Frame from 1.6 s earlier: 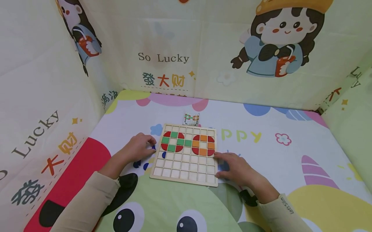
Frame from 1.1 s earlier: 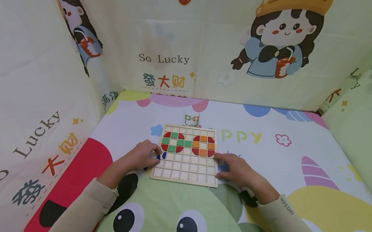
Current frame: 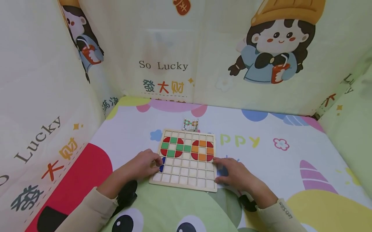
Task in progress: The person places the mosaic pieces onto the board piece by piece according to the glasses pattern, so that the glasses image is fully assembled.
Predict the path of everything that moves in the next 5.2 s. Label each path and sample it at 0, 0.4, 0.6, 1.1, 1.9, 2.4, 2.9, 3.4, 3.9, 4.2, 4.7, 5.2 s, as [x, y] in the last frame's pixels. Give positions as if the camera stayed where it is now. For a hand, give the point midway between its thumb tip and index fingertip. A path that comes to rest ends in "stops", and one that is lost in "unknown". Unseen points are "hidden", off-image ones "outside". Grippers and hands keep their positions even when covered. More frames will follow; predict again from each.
blue semicircle mosaic piece: hidden hidden [136, 163] [136, 163] [139, 163] [141, 162] [152, 163] [163, 174] [166, 177] stops
left hand: [158, 170] [148, 164] [142, 166] [134, 165] [136, 165] [139, 165] [151, 167] [162, 178] [165, 180] [166, 180] [165, 181] [152, 172]

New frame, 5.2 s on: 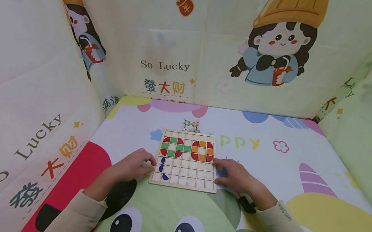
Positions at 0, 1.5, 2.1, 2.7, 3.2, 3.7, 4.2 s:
blue semicircle mosaic piece: hidden [149, 169] [150, 168] [161, 160] [183, 161] [202, 165] [207, 167]
left hand: [152, 171] [144, 174] [149, 171] [159, 162] [183, 164] [202, 167] [209, 169]

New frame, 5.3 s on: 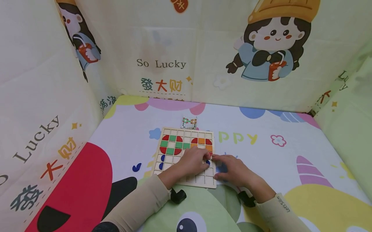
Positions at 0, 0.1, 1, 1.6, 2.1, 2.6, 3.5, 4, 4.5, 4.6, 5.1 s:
blue semicircle mosaic piece: [138, 166] [138, 166] [138, 166] hidden hidden [139, 165] [144, 159] stops
left hand: [210, 165] [210, 165] [201, 159] [172, 154] [147, 159] [137, 167] [140, 163] [142, 164] stops

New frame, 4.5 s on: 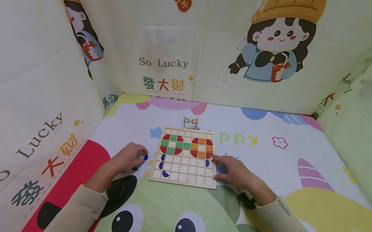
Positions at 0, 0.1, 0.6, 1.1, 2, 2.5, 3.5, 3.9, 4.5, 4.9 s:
blue semicircle mosaic piece: [146, 157] [146, 157] [147, 158] [147, 159] [176, 156] [195, 164] [206, 170] stops
left hand: [144, 162] [144, 162] [145, 162] [145, 163] [175, 160] [196, 166] [209, 172] stops

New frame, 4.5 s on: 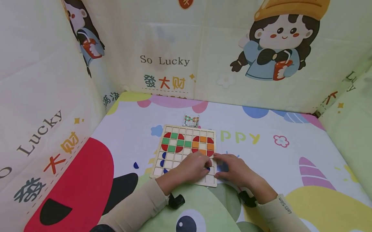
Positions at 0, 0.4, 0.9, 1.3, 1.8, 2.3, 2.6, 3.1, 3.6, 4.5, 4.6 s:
blue semicircle mosaic piece: [136, 165] [136, 165] [136, 165] [136, 165] [136, 165] [136, 165] [136, 165] [139, 164] [142, 163] [145, 162] [146, 161]
left hand: [211, 171] [209, 170] [192, 161] [172, 155] [151, 156] [138, 164] [137, 167] [136, 168] [141, 168] [144, 167] [146, 166]

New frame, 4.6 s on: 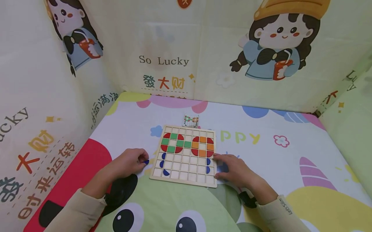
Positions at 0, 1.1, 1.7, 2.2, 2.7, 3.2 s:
blue semicircle mosaic piece: [146, 162] [188, 171] [199, 175] [202, 176] stops
left hand: [146, 167] [188, 174] [199, 178] [202, 179] stops

